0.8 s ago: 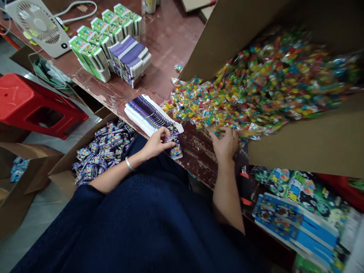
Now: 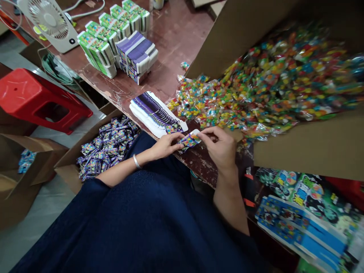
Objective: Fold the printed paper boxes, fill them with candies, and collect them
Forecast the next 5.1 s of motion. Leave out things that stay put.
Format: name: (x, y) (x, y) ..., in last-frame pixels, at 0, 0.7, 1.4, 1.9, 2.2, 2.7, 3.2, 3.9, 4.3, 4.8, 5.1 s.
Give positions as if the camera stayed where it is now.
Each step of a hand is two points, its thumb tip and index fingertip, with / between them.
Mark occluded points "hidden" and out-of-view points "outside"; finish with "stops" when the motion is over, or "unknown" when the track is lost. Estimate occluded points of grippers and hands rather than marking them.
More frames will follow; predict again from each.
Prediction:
purple printed paper box: (174, 127) (174, 127) (174, 127) (174, 127) (174, 129) (182, 136) (181, 143) (184, 138) (181, 142) (182, 142) (178, 143)
left hand: (184, 147)/(185, 143) (190, 145)/(182, 133) (185, 145)/(188, 133) (123, 143)/(124, 138) (166, 135)/(171, 122) (182, 141)/(177, 139) (183, 149)/(190, 142) (184, 140)/(183, 125) (184, 142)/(180, 131) (181, 142)/(185, 127) (181, 141)/(184, 134)
right hand: (197, 133)/(199, 134) (192, 135)/(198, 132) (192, 135)/(189, 139) (190, 129)/(189, 127) (185, 127)/(185, 125) (191, 131)/(196, 132) (184, 146)/(187, 140) (188, 136)/(192, 128) (191, 134)/(196, 133) (189, 131)/(191, 134) (184, 139)/(185, 137)

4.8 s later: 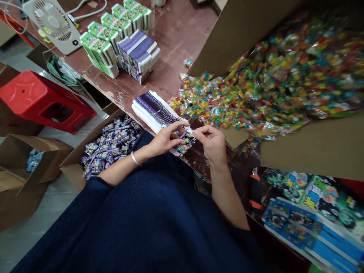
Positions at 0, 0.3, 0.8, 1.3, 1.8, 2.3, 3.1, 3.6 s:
purple printed paper box: (185, 142) (182, 143) (180, 134) (181, 134) (180, 136) (186, 140) (191, 136) (186, 142)
left hand: (185, 142)/(189, 126) (185, 141)/(188, 134) (180, 144)/(179, 131) (181, 140)/(180, 135) (178, 141)/(178, 133) (181, 144)/(184, 140) (187, 142)/(190, 127) (187, 142)/(187, 131)
right hand: (193, 130)/(195, 133) (188, 139)/(188, 137) (207, 125)/(211, 123) (206, 130)/(206, 128) (204, 134)/(202, 132) (194, 135)/(193, 136) (198, 139)/(202, 130) (193, 136)/(195, 138)

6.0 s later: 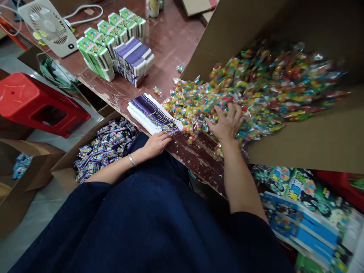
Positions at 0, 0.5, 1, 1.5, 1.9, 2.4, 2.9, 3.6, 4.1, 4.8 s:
purple printed paper box: (171, 130) (169, 126) (177, 125) (175, 138) (172, 137) (175, 142) (170, 146) (168, 148) (151, 129) (173, 140)
pile of colorful wrapped candies: (250, 95) (250, 97) (245, 102) stops
left hand: (168, 142)/(171, 141) (171, 133)/(167, 123) (172, 124)/(168, 126) (177, 143)/(182, 137) (173, 144)/(172, 143) (174, 142)/(173, 129) (172, 145)/(167, 136) (171, 146)/(172, 140) (150, 139)/(149, 127) (170, 146)/(170, 143)
right hand: (206, 121)/(216, 107) (207, 125)/(214, 106) (187, 122)/(186, 120) (179, 140)/(180, 129) (175, 148)/(181, 138) (179, 140)/(181, 133) (177, 138)/(180, 138) (173, 143)/(173, 142) (178, 139)/(177, 137) (182, 133)/(181, 134)

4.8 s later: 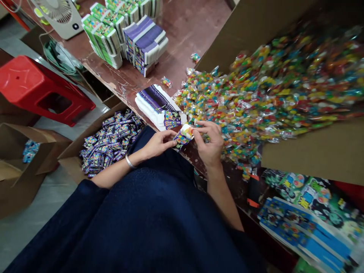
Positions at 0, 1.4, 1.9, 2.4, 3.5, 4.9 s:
purple printed paper box: (183, 137) (179, 136) (172, 145) (175, 146) hidden hidden
purple printed paper box: (173, 118) (173, 118) (173, 118) (173, 118) (173, 118) (187, 132)
left hand: (179, 144)/(179, 141) (178, 140)/(181, 129) (177, 143)/(171, 134) (180, 149)/(180, 132) (111, 138)/(113, 137) (183, 139)/(185, 133)
right hand: (194, 130)/(193, 132) (186, 136)/(188, 130) (174, 137)/(183, 135) (178, 136)/(183, 138) (189, 127)/(187, 124) (197, 127)/(196, 120)

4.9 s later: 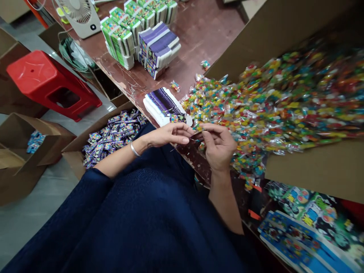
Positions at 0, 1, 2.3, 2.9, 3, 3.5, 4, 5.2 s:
purple printed paper box: (194, 136) (188, 143) (180, 150) (178, 153) (180, 156) (184, 141) (189, 140) (184, 145)
left hand: (190, 143)/(192, 137) (189, 139)/(186, 141) (182, 148)/(184, 135) (182, 148)/(181, 145) (180, 150)/(176, 146) (178, 149)/(179, 143) (188, 149)/(185, 142) (186, 148)/(188, 136)
right hand: (204, 132)/(204, 125) (189, 142)/(189, 137) (187, 139)/(189, 142) (187, 148)/(185, 146) (194, 144)/(193, 139) (210, 133)/(210, 129) (198, 135)/(197, 139) (193, 137)/(191, 142)

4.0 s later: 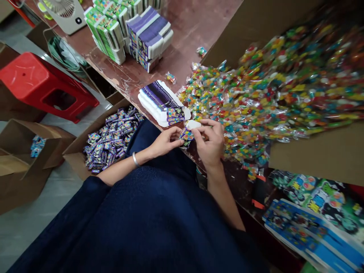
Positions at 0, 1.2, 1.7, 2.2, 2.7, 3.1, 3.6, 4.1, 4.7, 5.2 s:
purple printed paper box: (187, 134) (182, 140) hidden hidden hidden hidden hidden hidden hidden hidden
purple printed paper box: (176, 114) (176, 114) (176, 114) (182, 112) (184, 131) (182, 142) (186, 137) (183, 142) (182, 143) (177, 147)
left hand: (187, 143)/(184, 137) (184, 142)/(186, 130) (124, 138)/(130, 130) (175, 112)/(178, 108) (181, 139)/(175, 136) (182, 148)/(192, 138) (189, 137)/(183, 135) (187, 144)/(186, 134) (183, 144)/(182, 133) (181, 145)/(181, 139)
right hand: (196, 128)/(195, 133) (190, 130)/(189, 136) (188, 121)/(189, 114) (185, 117)/(187, 107) (193, 127)/(193, 127) (185, 144)/(188, 135) (189, 138)/(188, 139) (191, 137)/(190, 136) (188, 132)/(190, 135) (184, 143)/(183, 141)

